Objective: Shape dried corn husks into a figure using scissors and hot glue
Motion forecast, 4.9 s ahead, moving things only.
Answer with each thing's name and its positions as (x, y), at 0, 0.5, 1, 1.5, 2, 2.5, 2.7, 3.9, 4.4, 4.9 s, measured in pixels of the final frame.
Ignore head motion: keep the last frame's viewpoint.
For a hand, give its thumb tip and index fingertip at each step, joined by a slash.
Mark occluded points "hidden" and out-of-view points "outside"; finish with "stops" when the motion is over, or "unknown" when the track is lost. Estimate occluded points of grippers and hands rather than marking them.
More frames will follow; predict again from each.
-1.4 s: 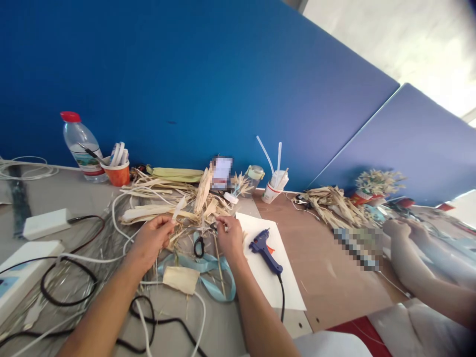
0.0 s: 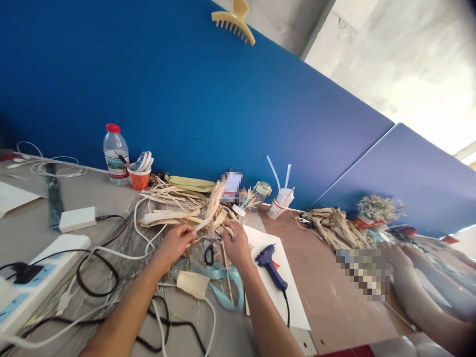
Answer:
small pale corn husk piece: (201, 225) (200, 224) (203, 225) (203, 232) (202, 229) (201, 227) (200, 227) (207, 234) (203, 231) (201, 229)
thin corn husk strip: hidden hidden hidden hidden hidden hidden hidden (222, 229) (230, 236) (215, 238)
left hand: (199, 231)/(195, 238) (200, 229)/(196, 235) (197, 234)/(195, 240) (194, 237)/(193, 243) (194, 234)/(193, 241) (193, 233)/(191, 242) (194, 232)/(192, 240) (208, 236)/(205, 239) stops
right hand: (225, 230)/(221, 223) (206, 231)/(204, 226) (220, 201)/(217, 201) (204, 195)/(200, 195) (198, 192)/(196, 193) (175, 202)/(174, 204) (175, 201)/(173, 205) (225, 224)/(227, 229) (219, 232)/(218, 228) (216, 233)/(215, 241)

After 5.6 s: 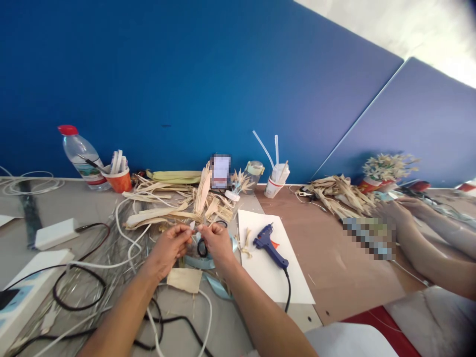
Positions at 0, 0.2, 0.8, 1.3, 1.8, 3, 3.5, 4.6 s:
small pale corn husk piece: (193, 227) (195, 227) (197, 228) (179, 215) (175, 213) (181, 223) (192, 229) (194, 232)
thin corn husk strip: (201, 228) (204, 225) (206, 228) (202, 218) (198, 224) (194, 229) (198, 231) (195, 237)
left hand: (195, 229)/(191, 233) (197, 232)/(194, 235) (199, 236)/(195, 243) (185, 225)/(184, 231) (181, 222)/(179, 226) (186, 223)/(184, 227) (194, 227)/(196, 231) (194, 228)/(191, 236)
right hand: (200, 225)/(207, 237) (203, 224)/(210, 235) (208, 220)/(209, 232) (220, 215)/(220, 217) (220, 214)/(220, 216) (205, 224)/(205, 230) (205, 225)/(205, 235) (193, 234)/(199, 243)

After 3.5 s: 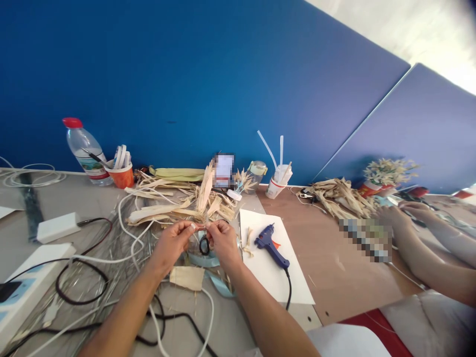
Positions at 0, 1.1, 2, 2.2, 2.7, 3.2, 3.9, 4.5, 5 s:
small pale corn husk piece: (195, 226) (197, 229) (188, 220) (187, 219) (191, 222) (187, 224) (185, 221) (194, 227) (201, 232)
thin corn husk strip: (202, 228) (198, 234) (191, 237) (193, 236) (189, 244) (196, 233) (197, 223) (202, 225) (207, 223)
left hand: (198, 225)/(199, 229) (198, 225)/(194, 233) (192, 222)/(187, 230) (192, 221)/(186, 228) (193, 223)/(189, 230) (194, 224)/(195, 226) (195, 226)/(194, 231) (199, 227)/(196, 231) (204, 234)/(200, 240)
right hand: (208, 222)/(208, 232) (196, 231)/(202, 240) (195, 242)/(186, 244) (198, 235)/(197, 241) (188, 253)/(199, 257) (198, 236)/(205, 242) (199, 232)/(205, 240) (204, 226)/(211, 235) (206, 226)/(212, 234)

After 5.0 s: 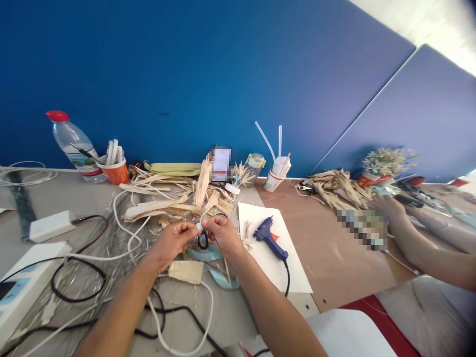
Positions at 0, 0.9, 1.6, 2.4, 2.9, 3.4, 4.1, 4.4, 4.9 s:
thin corn husk strip: (204, 218) (209, 223) (204, 221) (204, 225) (203, 215) (205, 214) (222, 211) (218, 213) (209, 219)
right hand: (203, 221)/(209, 229) (223, 205)/(218, 217) (207, 220)/(211, 228) (208, 215)/(212, 230) (214, 210)/(208, 225) (201, 228)/(197, 225) (202, 223)/(206, 228) (205, 220)/(205, 225) (202, 226)/(204, 230)

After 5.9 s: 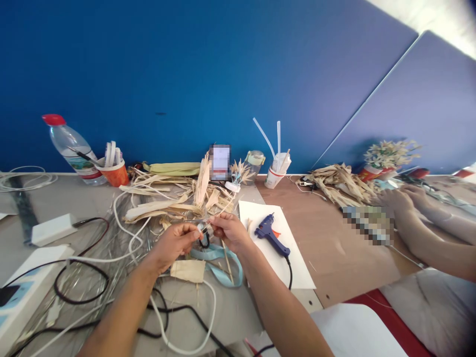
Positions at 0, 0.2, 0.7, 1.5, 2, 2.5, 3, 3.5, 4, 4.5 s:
small pale corn husk piece: (201, 227) (200, 227) (194, 222) (194, 221) (196, 221) (192, 219) (196, 224) (201, 227) (204, 229) (192, 219)
left hand: (201, 231)/(201, 238) (201, 230)/(199, 236) (197, 226)/(195, 231) (196, 225)/(196, 228) (198, 225)/(196, 229) (196, 224)/(195, 227) (199, 226)/(198, 230) (204, 231)/(203, 237) (205, 229)/(204, 232) (198, 223)/(195, 227)
right hand: (209, 219)/(214, 224) (211, 218)/(218, 223) (200, 232)/(196, 223) (200, 227)/(197, 220) (201, 222)/(200, 223) (205, 219)/(208, 224) (205, 220)/(206, 227) (206, 219)/(209, 227) (206, 217)/(209, 225) (208, 216)/(213, 224)

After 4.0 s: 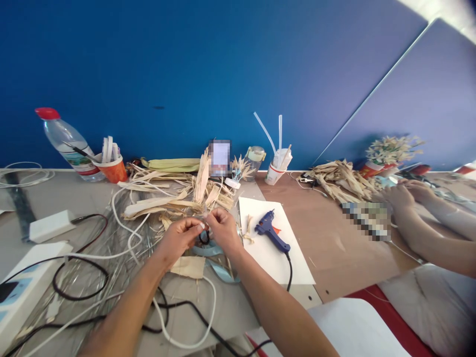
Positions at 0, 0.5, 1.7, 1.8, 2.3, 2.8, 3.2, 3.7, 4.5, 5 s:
small pale corn husk piece: (204, 225) (192, 215) (201, 212) (200, 212) (187, 206) (186, 204) (185, 204) (184, 203) (169, 202) (189, 211)
thin corn husk strip: (209, 215) (209, 212) (218, 208) (229, 204) hidden hidden hidden hidden hidden hidden
black-handled scissors: (206, 231) (206, 231) (206, 231) (206, 231) (206, 231) (207, 224) (206, 225) (205, 227) (207, 222) (210, 206)
left hand: (205, 225)/(204, 229) (197, 220)/(195, 223) (203, 220)/(200, 228) (202, 219)/(199, 228) (189, 213)/(187, 219) (188, 212)/(186, 219) (187, 212)/(185, 219) (187, 212)/(185, 218) (178, 209)/(176, 212) (196, 216)/(192, 220)
right hand: (206, 214)/(209, 221) (208, 212)/(213, 220) (210, 211)/(214, 220) (216, 207)/(219, 216) (207, 222)/(209, 208) (208, 233)/(210, 212) (205, 236)/(212, 211) (222, 215)/(218, 213) (225, 214)/(227, 211) (221, 203)/(225, 205)

